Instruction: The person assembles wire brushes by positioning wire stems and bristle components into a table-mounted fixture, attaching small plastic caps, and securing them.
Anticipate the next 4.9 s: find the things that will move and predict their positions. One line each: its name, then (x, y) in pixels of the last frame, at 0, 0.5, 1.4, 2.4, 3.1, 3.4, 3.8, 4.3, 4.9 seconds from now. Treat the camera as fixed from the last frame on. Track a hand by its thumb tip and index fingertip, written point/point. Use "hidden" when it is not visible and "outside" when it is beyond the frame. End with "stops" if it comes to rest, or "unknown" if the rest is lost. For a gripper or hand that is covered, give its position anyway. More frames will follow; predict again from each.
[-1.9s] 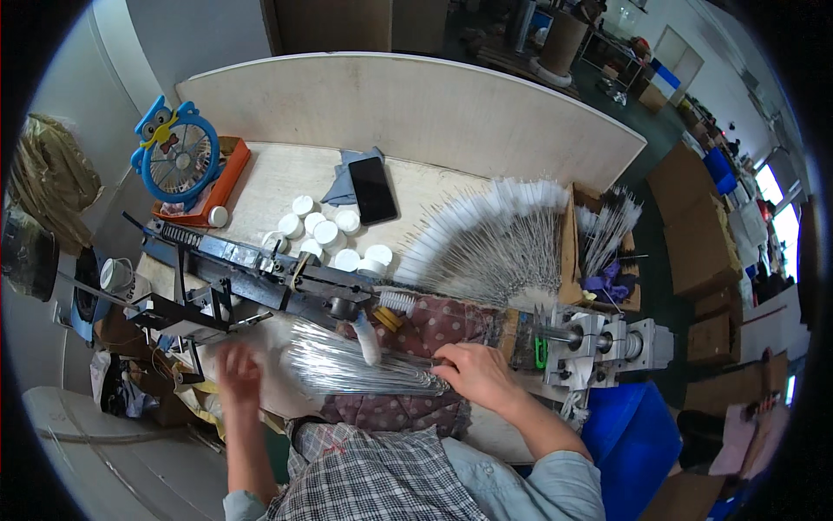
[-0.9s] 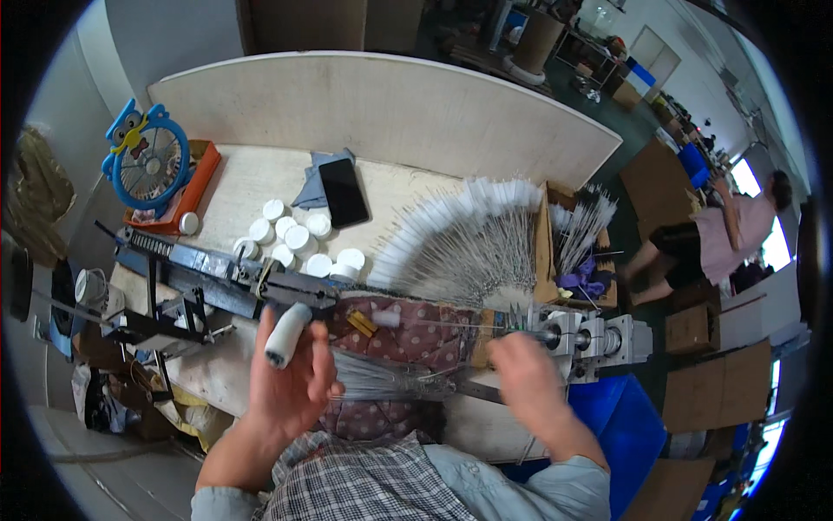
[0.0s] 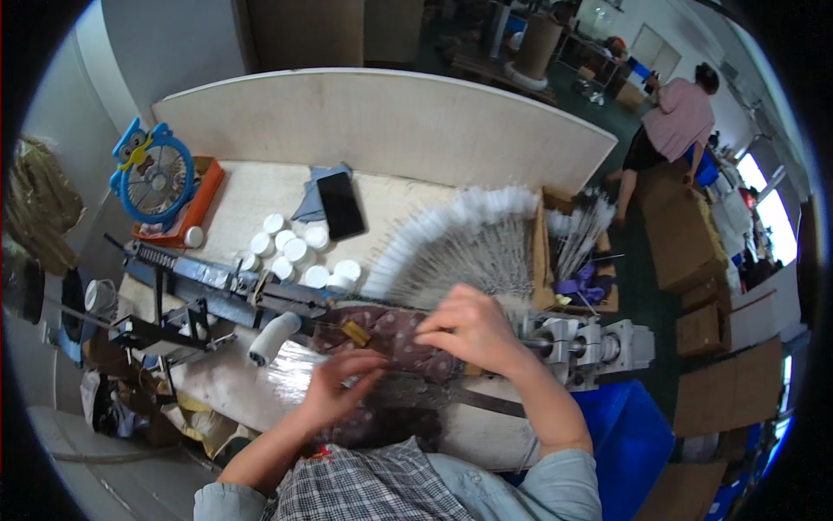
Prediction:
brass bristle clip: (355, 333) (355, 333) (371, 352) (413, 326) (373, 321) (368, 318) (361, 313) (357, 313) (367, 308)
white-wrapped lever handle: (273, 339) (331, 360) (326, 352) stops
white-bristled wire brush: (414, 341) (384, 321) (400, 314) (400, 314) (400, 314) (361, 309) stops
left hand: (377, 373)/(380, 362) (340, 343)/(338, 359) (224, 343)/(237, 348) (389, 325)/(399, 327) (335, 313)/(369, 323) (334, 316)/(354, 321) (355, 321)/(356, 328) (348, 322)/(357, 324) (338, 317)/(354, 323)
right hand: (423, 339)/(425, 328) (341, 316)/(345, 311) (374, 357)/(380, 347) (424, 329)/(418, 317) (373, 323)/(378, 315) (358, 329)/(359, 303) (376, 332)/(371, 314) (366, 329)/(360, 309) (384, 332)/(387, 315)

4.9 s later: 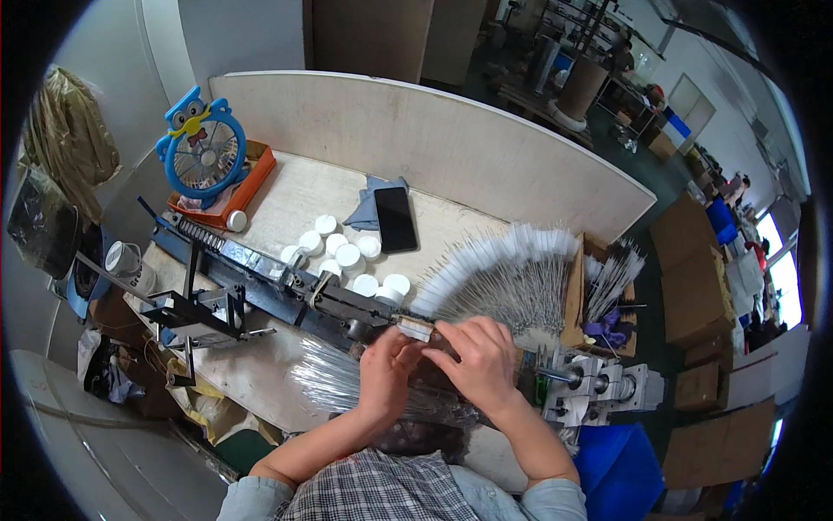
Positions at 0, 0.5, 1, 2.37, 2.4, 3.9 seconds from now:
brass bristle clip: (419, 323) (405, 346) (398, 348) hidden hidden (414, 368)
white-bristled wire brush: hidden hidden hidden (513, 351) (509, 352) (441, 334)
left hand: (391, 328)/(405, 336) (376, 344)/(399, 338) (149, 352)/(162, 356) (495, 333)/(502, 324) (490, 332)/(498, 322) (293, 339)/(296, 337)
right hand: (436, 349)/(443, 333) (445, 379)/(450, 368) (454, 398)/(453, 393) (527, 355)/(528, 348) (525, 361)/(526, 355) (417, 374)/(421, 362)

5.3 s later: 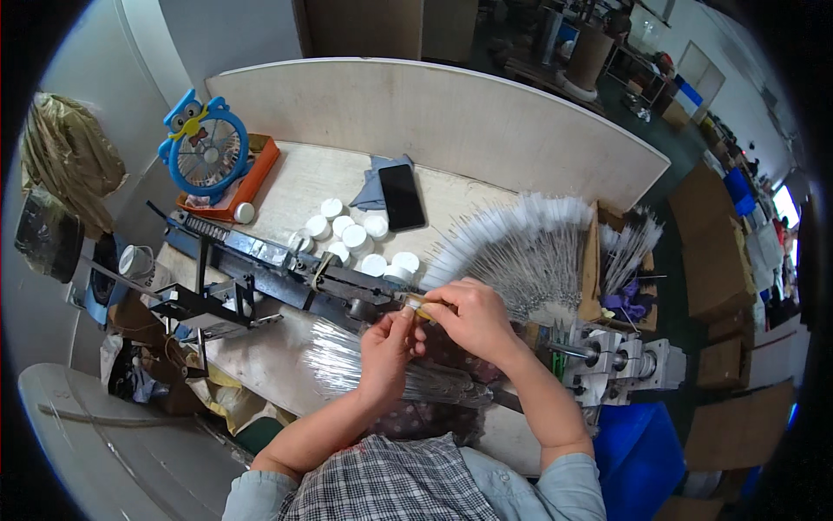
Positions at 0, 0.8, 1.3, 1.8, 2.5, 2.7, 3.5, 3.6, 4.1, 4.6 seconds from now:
brass bristle clip: (422, 307) (418, 302) (415, 298) (410, 299) (416, 299) (419, 302) (406, 324) stops
white-wrapped lever handle: (390, 345) (390, 345) (390, 345) (390, 345) (390, 345) (390, 345) (390, 345) (390, 345) (397, 347) (332, 321)
white-bristled wire brush: (416, 298) (414, 304) (411, 304) (406, 301) (413, 306) (414, 309) (429, 313) stops
left hand: (407, 311)/(416, 317) (411, 309)/(416, 312) (407, 309)/(410, 323) (406, 310)/(412, 319) (414, 315)/(413, 315) (387, 308)/(407, 316) (186, 351)/(196, 352) (173, 350)/(184, 353) (389, 346)/(394, 342) (400, 351)/(427, 373)
right hand: (428, 304)/(430, 298) (433, 324)/(432, 307) (425, 322)/(424, 303) (423, 319)/(416, 300) (431, 323)/(431, 305) (445, 331)/(447, 315) (434, 372)/(431, 364) (442, 371)/(436, 363) (486, 384)/(476, 376) (586, 331)/(582, 315)

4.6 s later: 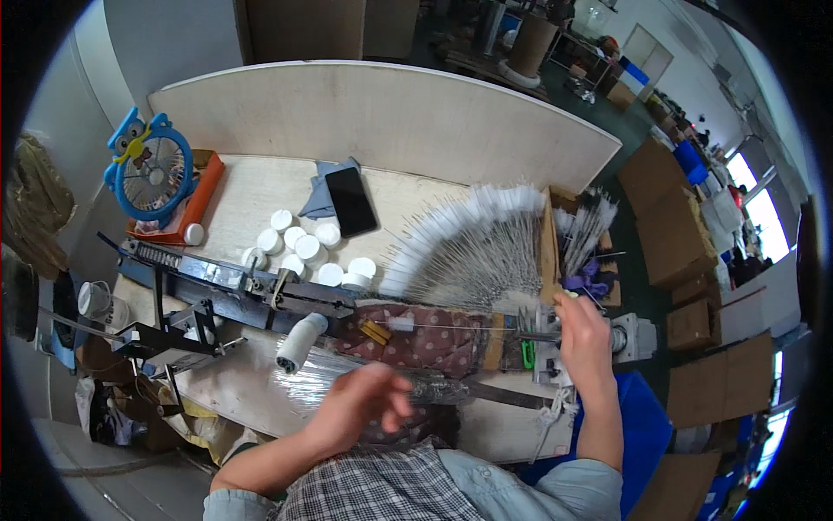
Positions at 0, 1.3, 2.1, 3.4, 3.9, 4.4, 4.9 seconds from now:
brass bristle clip: (375, 332) (375, 332) (375, 332) (395, 353) (433, 320) (400, 302) (389, 311)
white-wrapped lever handle: (301, 343) (301, 343) (362, 360) stops
white-bristled wire brush: hidden (498, 327) (402, 320) (401, 313) (401, 313) (401, 313) (362, 311)
left hand: (371, 363)/(401, 381) (464, 302)/(463, 298) (366, 346)/(349, 360) (244, 354)/(251, 355) (417, 330)/(424, 327) (371, 320)/(380, 322) (348, 313)/(384, 317)
right hand: (556, 319)/(549, 304) (502, 333)/(504, 323) (360, 313)/(365, 309) (410, 355)/(404, 339) (446, 329)/(446, 313) (410, 312)/(412, 301) (385, 322)/(391, 305)

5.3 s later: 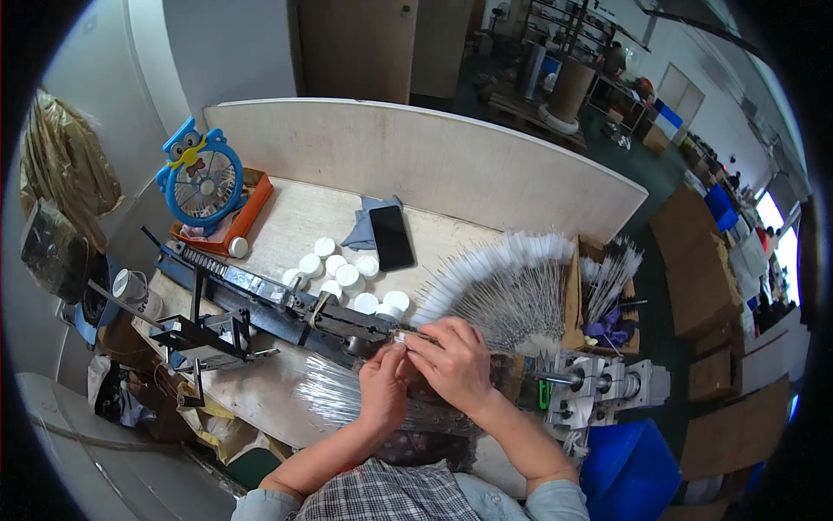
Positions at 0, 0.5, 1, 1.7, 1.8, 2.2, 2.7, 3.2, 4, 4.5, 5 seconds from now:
brass bristle clip: (409, 335) (405, 335) (407, 333) (403, 353) (406, 361) stops
white-wrapped lever handle: (381, 376) (381, 376) (381, 376) (381, 376) (381, 376) (381, 376) (381, 376) (335, 361) (326, 357) (326, 357) (386, 379)
white-bristled wire brush: (402, 337) (398, 345) (389, 344) (429, 346) (429, 346) (429, 346) (429, 346) (429, 346) hidden hidden hidden
thin wire stem: hidden hidden hidden hidden hidden hidden hidden (492, 423) (517, 353) (442, 352) (442, 352)
left hand: (399, 345)/(402, 353) (393, 343)/(399, 348) (398, 346)/(406, 346) (368, 349)/(399, 347) (385, 366)/(394, 354) (188, 379)/(193, 375) (257, 378)/(260, 367) (334, 346)/(368, 362) (498, 353)/(501, 346) (368, 381)/(370, 379) (391, 376)/(369, 389)
right hand: (414, 354)/(414, 336) (414, 354)/(413, 335) (417, 355)/(416, 337) (449, 365)/(452, 353) (461, 376)/(462, 365) (476, 419)/(479, 412) (504, 431)/(499, 421) (537, 436)/(535, 427) (528, 355)/(530, 349) (406, 351)/(409, 345) (397, 345)/(398, 339)

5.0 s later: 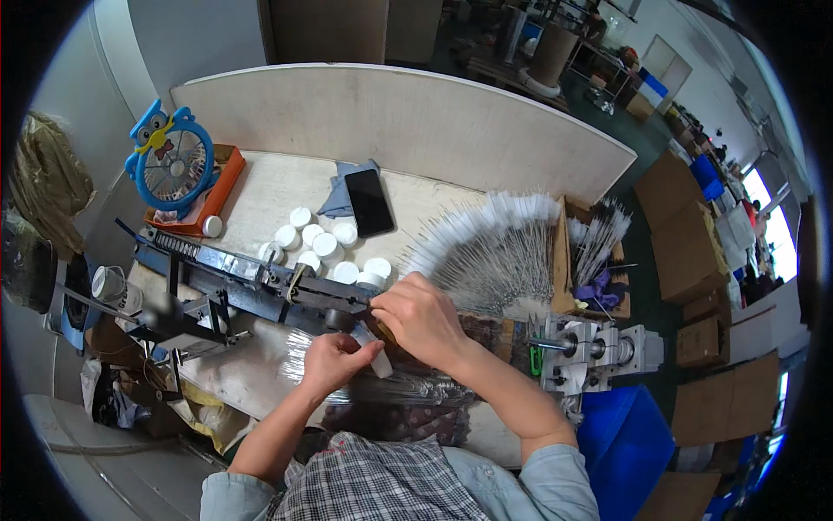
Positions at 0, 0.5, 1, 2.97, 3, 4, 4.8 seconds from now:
brass bristle clip: (387, 333) (387, 333) (387, 333) (459, 323) (462, 322) (402, 316) (392, 305)
white-wrapped lever handle: (374, 352) (362, 342) (357, 346) (357, 346) (357, 346) (357, 346) hidden
fanned pile of wire brushes: (488, 253) (493, 243) (498, 233) (491, 238) stops
left hand: (378, 348)/(357, 363) (381, 355)/(371, 349) (263, 365)/(261, 360) (424, 327)/(431, 329) (428, 327)/(434, 329) (375, 310)/(401, 320) (392, 321)/(396, 321)
right hand: (382, 316)/(382, 309) (436, 298)/(434, 293) (455, 255)/(457, 253) (469, 327)/(465, 313) (470, 328)/(465, 314) (404, 315)/(404, 308) (413, 327)/(408, 309)

